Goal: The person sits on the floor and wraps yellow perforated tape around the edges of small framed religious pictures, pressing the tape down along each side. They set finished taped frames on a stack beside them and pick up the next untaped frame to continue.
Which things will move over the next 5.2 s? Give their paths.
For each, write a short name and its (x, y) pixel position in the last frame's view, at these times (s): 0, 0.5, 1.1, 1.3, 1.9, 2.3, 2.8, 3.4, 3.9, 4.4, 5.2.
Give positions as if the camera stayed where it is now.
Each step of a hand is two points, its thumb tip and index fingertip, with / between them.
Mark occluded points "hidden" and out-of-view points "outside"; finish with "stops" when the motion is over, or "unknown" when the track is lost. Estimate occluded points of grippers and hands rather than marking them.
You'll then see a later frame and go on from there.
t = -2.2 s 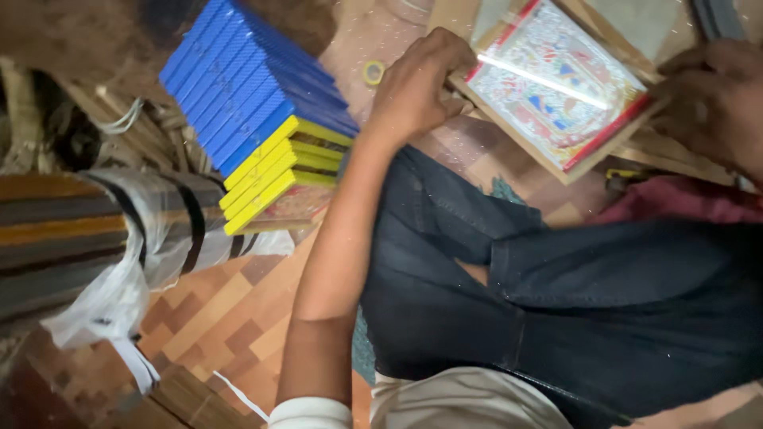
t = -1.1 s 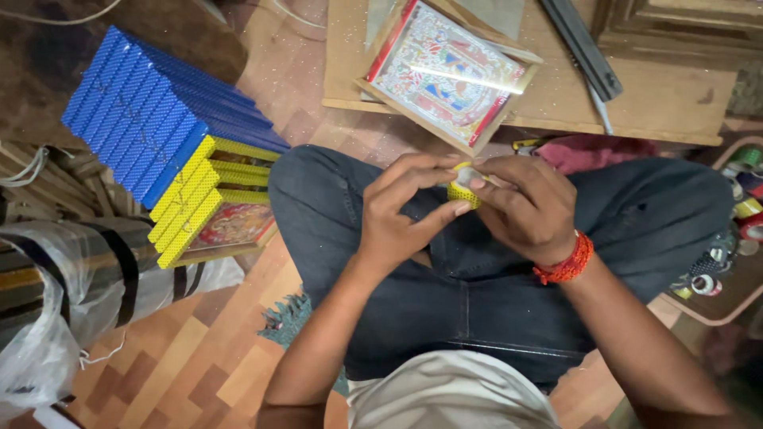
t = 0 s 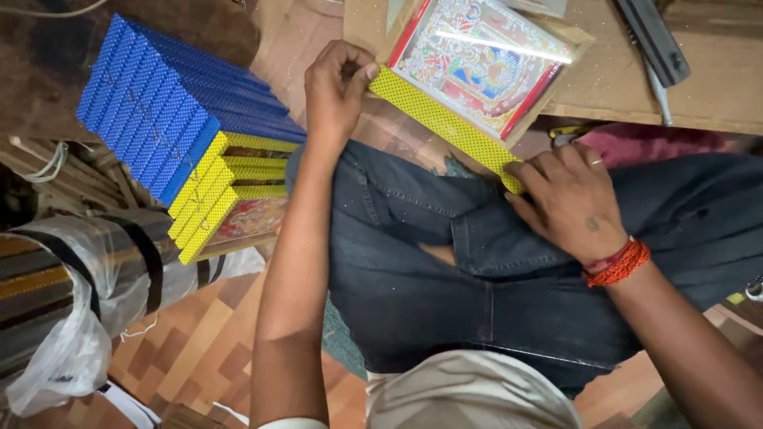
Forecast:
small wooden-framed religious picture: (479, 62) (479, 62) (479, 62) (479, 62) (466, 76) (458, 73) (466, 74) (473, 73) (468, 79) (469, 78) (450, 84)
roll of yellow dotted tape: (515, 178) (513, 179) (517, 173) (514, 167) (508, 162) (508, 162) (508, 162) (516, 163) (514, 161) (516, 159) (519, 156)
left hand: (371, 66)/(365, 66) (373, 68)/(365, 66) (373, 65)/(362, 65) (374, 65)/(363, 65) (386, 78)/(367, 38) (499, 236)/(516, 142) (392, 77)/(383, 39) (394, 115)/(396, 84) (394, 118)/(391, 95) (398, 121)/(397, 89) (380, 109)/(398, 78)
right hand: (510, 195)/(513, 168) (509, 199)/(508, 168) (515, 193)/(510, 155) (512, 191)/(511, 157) (524, 145)/(501, 105) (530, 142)/(500, 104) (505, 140)/(500, 107) (501, 150)/(504, 110) (511, 148)/(506, 108) (506, 142)/(509, 104) (437, 126)/(395, 50)

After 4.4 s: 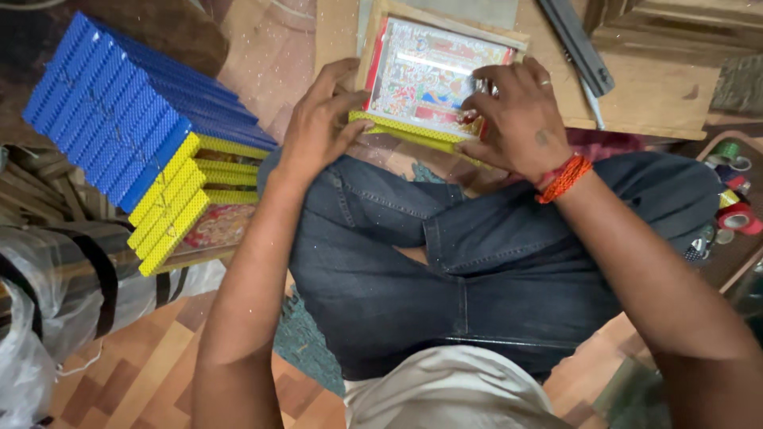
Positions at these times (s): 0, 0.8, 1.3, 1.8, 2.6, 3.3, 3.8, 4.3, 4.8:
small wooden-framed religious picture: (439, 81) (439, 82) (440, 83) (454, 85) (492, 233) (459, 248) (502, 241) (515, 255) (484, 229)
roll of yellow dotted tape: (480, 160) (482, 157) (489, 158) (538, 141) (444, 159) (353, 198) (373, 182) (369, 189) (358, 182)
left hand: (369, 128)/(368, 97) (351, 117)/(367, 87) (350, 105)/(365, 72) (356, 135)/(369, 91) (456, 189)/(432, 171) (386, 244)/(351, 139) (440, 220)/(363, 142) (440, 234)/(353, 150) (423, 215)/(340, 139)
right hand: (468, 147)/(470, 111) (405, 133)/(366, 60) (368, 125)/(365, 89) (469, 112)/(473, 101) (513, 237)/(533, 213) (497, 256)/(510, 234) (440, 266)/(437, 221) (443, 248)/(445, 216) (492, 247)/(485, 211)

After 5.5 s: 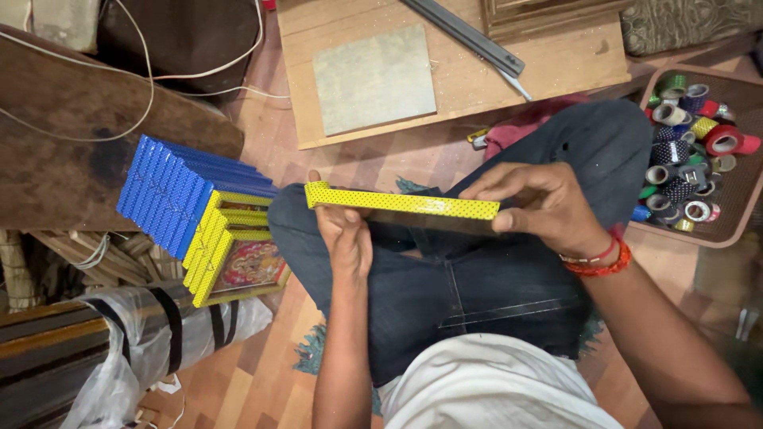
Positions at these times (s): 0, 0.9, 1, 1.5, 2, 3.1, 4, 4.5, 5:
small wooden-framed religious picture: (411, 214) (406, 222) (403, 222) (385, 228) (401, 200) (422, 181) (418, 187) (415, 192) (415, 205)
roll of yellow dotted tape: (317, 194) (326, 201) (321, 201) (285, 200) (397, 138) (344, 121) (349, 124) (344, 131) (339, 154)
left hand: (353, 214)/(316, 174) (353, 223)/(335, 178) (349, 225)/(329, 179) (328, 228)/(289, 181) (437, 225)/(391, 123) (369, 128)/(344, 92) (376, 138)/(346, 95) (346, 153)/(344, 102) (373, 157)/(337, 122)
right hand: (493, 220)/(487, 199) (477, 247)/(532, 252) (476, 253)/(554, 238) (495, 233)/(482, 217) (432, 217)/(430, 189) (455, 194)/(461, 174) (492, 183)/(471, 134) (377, 147)/(388, 120) (416, 176)/(410, 158)

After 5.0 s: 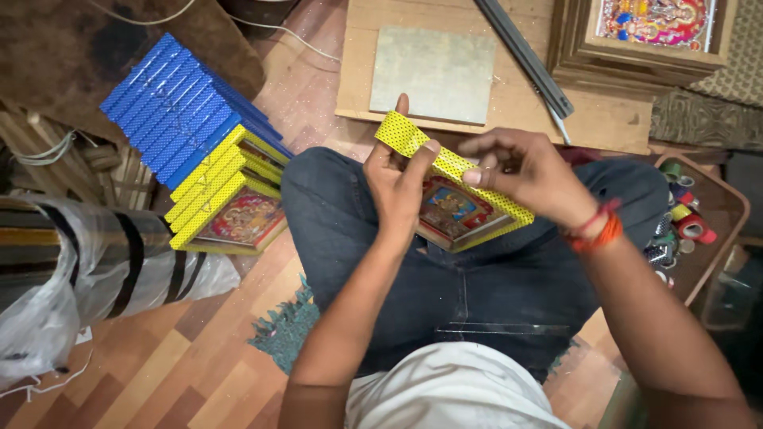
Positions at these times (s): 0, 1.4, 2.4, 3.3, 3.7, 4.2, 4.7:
small wooden-framed religious picture: (459, 205) (457, 217) (461, 221) (460, 223) (459, 225) (460, 222) (463, 215)
roll of yellow dotted tape: (398, 131) (379, 161) (385, 164) (384, 167) (385, 168) (388, 162) (385, 158)
thin metal cutter blade: (483, 329) (503, 307) (501, 218) (473, 194) (473, 196) (528, 298) (496, 315)
left hand: (435, 146)/(405, 100) (418, 171)/(387, 132) (425, 176)/(398, 136) (426, 178)/(399, 138) (425, 179)/(396, 138) (427, 174)/(397, 131) (426, 167)/(400, 132)
right hand: (470, 177)/(467, 159) (520, 325)/(522, 307) (526, 193)/(572, 156) (508, 174)/(537, 136) (499, 174)/(523, 143) (538, 288)/(537, 263) (497, 255)/(496, 227)

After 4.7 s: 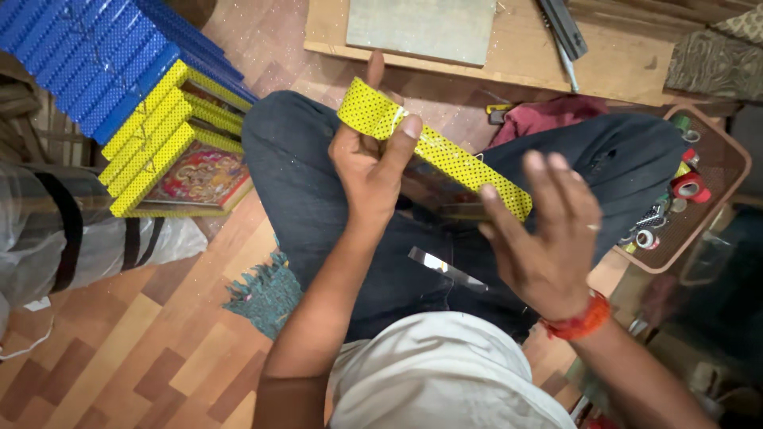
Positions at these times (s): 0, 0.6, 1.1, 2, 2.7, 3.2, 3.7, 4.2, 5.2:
small wooden-framed religious picture: (455, 179) (446, 179) (439, 187) (422, 180) (442, 189) (476, 212) (478, 228) (472, 231) (452, 231)
roll of yellow dotted tape: (365, 107) (360, 108) (354, 124) (367, 134) (358, 134) (413, 184) (424, 200) (412, 199) (367, 189)
left hand: (413, 120)/(383, 75) (406, 118)/(373, 67) (398, 131)/(362, 83) (395, 162)/(368, 95) (418, 178)/(361, 88) (489, 225)/(423, 136) (494, 243)/(440, 150) (482, 244)/(428, 149) (436, 242)/(373, 142)
right hand: (490, 224)/(492, 194) (477, 211)/(477, 169) (481, 223)/(502, 199) (425, 196)/(388, 131) (469, 209)/(495, 168) (529, 231)/(547, 213) (519, 252)/(548, 232) (508, 256)/(537, 236) (483, 264)/(494, 260)

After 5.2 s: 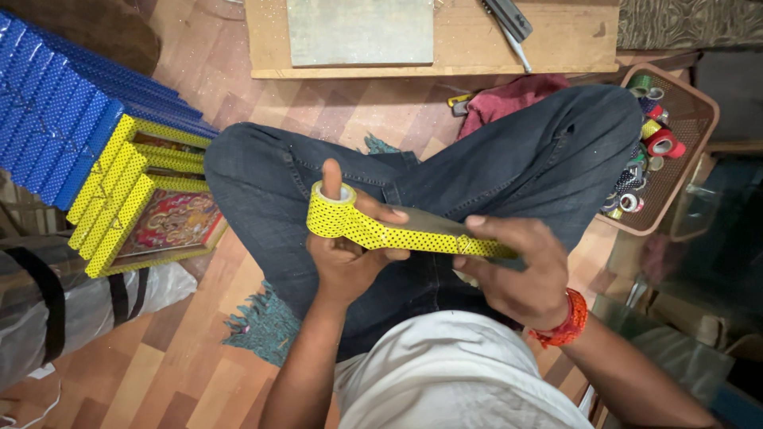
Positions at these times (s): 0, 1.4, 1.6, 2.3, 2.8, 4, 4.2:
small wooden-framed religious picture: (423, 236) (382, 166) (376, 158) (403, 138) (409, 145) (412, 149) (410, 152)
roll of yellow dotted tape: (331, 210) (399, 114) (423, 83) (261, 64) (263, 86) (268, 90) (272, 88)
left hand: (410, 249)/(328, 163) (432, 184)/(419, 90) (452, 161)/(427, 107) (312, 82)/(254, 34) (323, 90)/(249, 50) (335, 105)/(254, 51) (352, 109)/(254, 45)
right hand: (461, 263)/(469, 258) (442, 201)/(449, 178) (441, 191)/(454, 160) (464, 154)/(471, 131) (508, 114)/(494, 111) (362, 110)/(389, 90) (410, 115)/(433, 113)

